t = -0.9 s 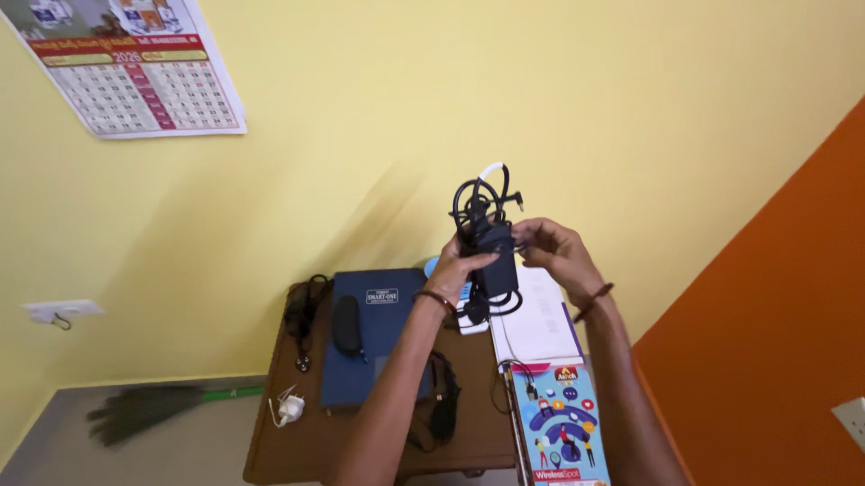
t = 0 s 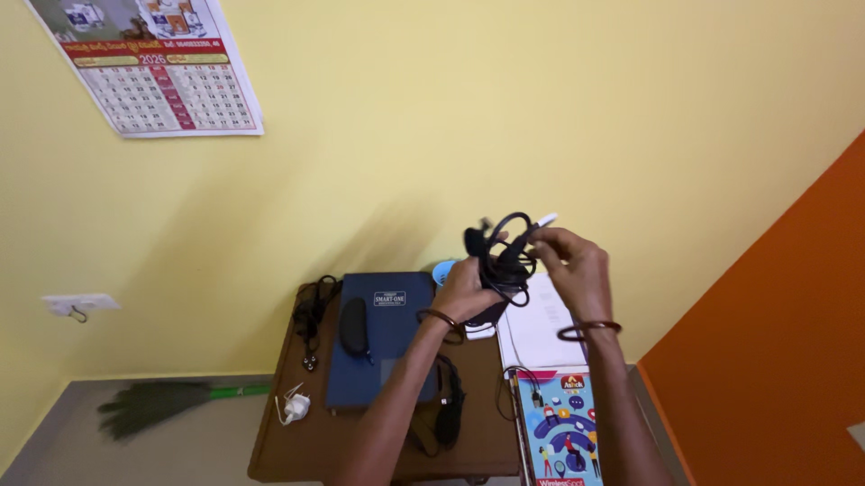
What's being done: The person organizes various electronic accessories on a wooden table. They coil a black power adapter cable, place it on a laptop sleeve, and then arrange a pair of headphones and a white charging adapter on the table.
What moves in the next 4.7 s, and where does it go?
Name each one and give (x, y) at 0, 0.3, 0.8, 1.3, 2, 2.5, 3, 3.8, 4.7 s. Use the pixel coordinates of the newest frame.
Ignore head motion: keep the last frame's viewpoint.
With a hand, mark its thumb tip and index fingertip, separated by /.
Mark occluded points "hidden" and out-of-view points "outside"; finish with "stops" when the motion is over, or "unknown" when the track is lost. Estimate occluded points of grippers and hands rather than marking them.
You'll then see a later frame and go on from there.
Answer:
black power adapter with cable: (500, 270) (491, 254) (491, 266) (501, 288) (476, 255) (494, 272) (512, 290) (524, 307) (581, 289)
left hand: (511, 292)/(501, 247) (500, 262)/(488, 223) (506, 289)/(485, 245) (511, 306)/(506, 260) (501, 269)/(471, 236) (510, 294)/(488, 269) (512, 255)/(513, 248) (471, 242)/(481, 225) (461, 280)/(435, 256)
right hand: (539, 242)/(533, 233) (505, 295)/(514, 269) (594, 237)/(582, 241) (541, 270)/(528, 249) (537, 319)/(533, 333) (589, 315)/(575, 325) (515, 336)/(508, 309) (533, 361)/(529, 315) (571, 336)/(574, 310)

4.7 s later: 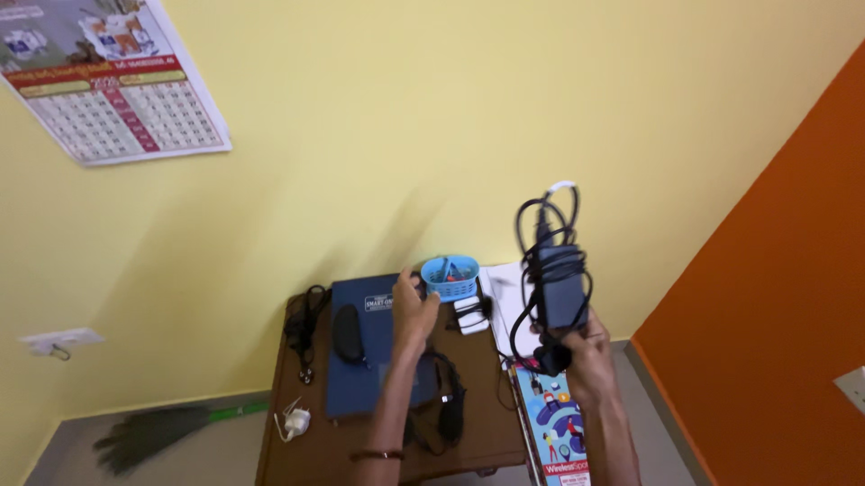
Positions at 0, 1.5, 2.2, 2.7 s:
black power adapter with cable: (558, 281) (472, 243) (442, 244) (446, 267)
left hand: (442, 284)/(413, 262) (471, 234)/(458, 221) (409, 230)/(413, 219) (429, 253)/(415, 244)
right hand: (553, 328)/(554, 302) (507, 422)/(498, 430) (526, 385)/(529, 388) (528, 328)/(520, 319)

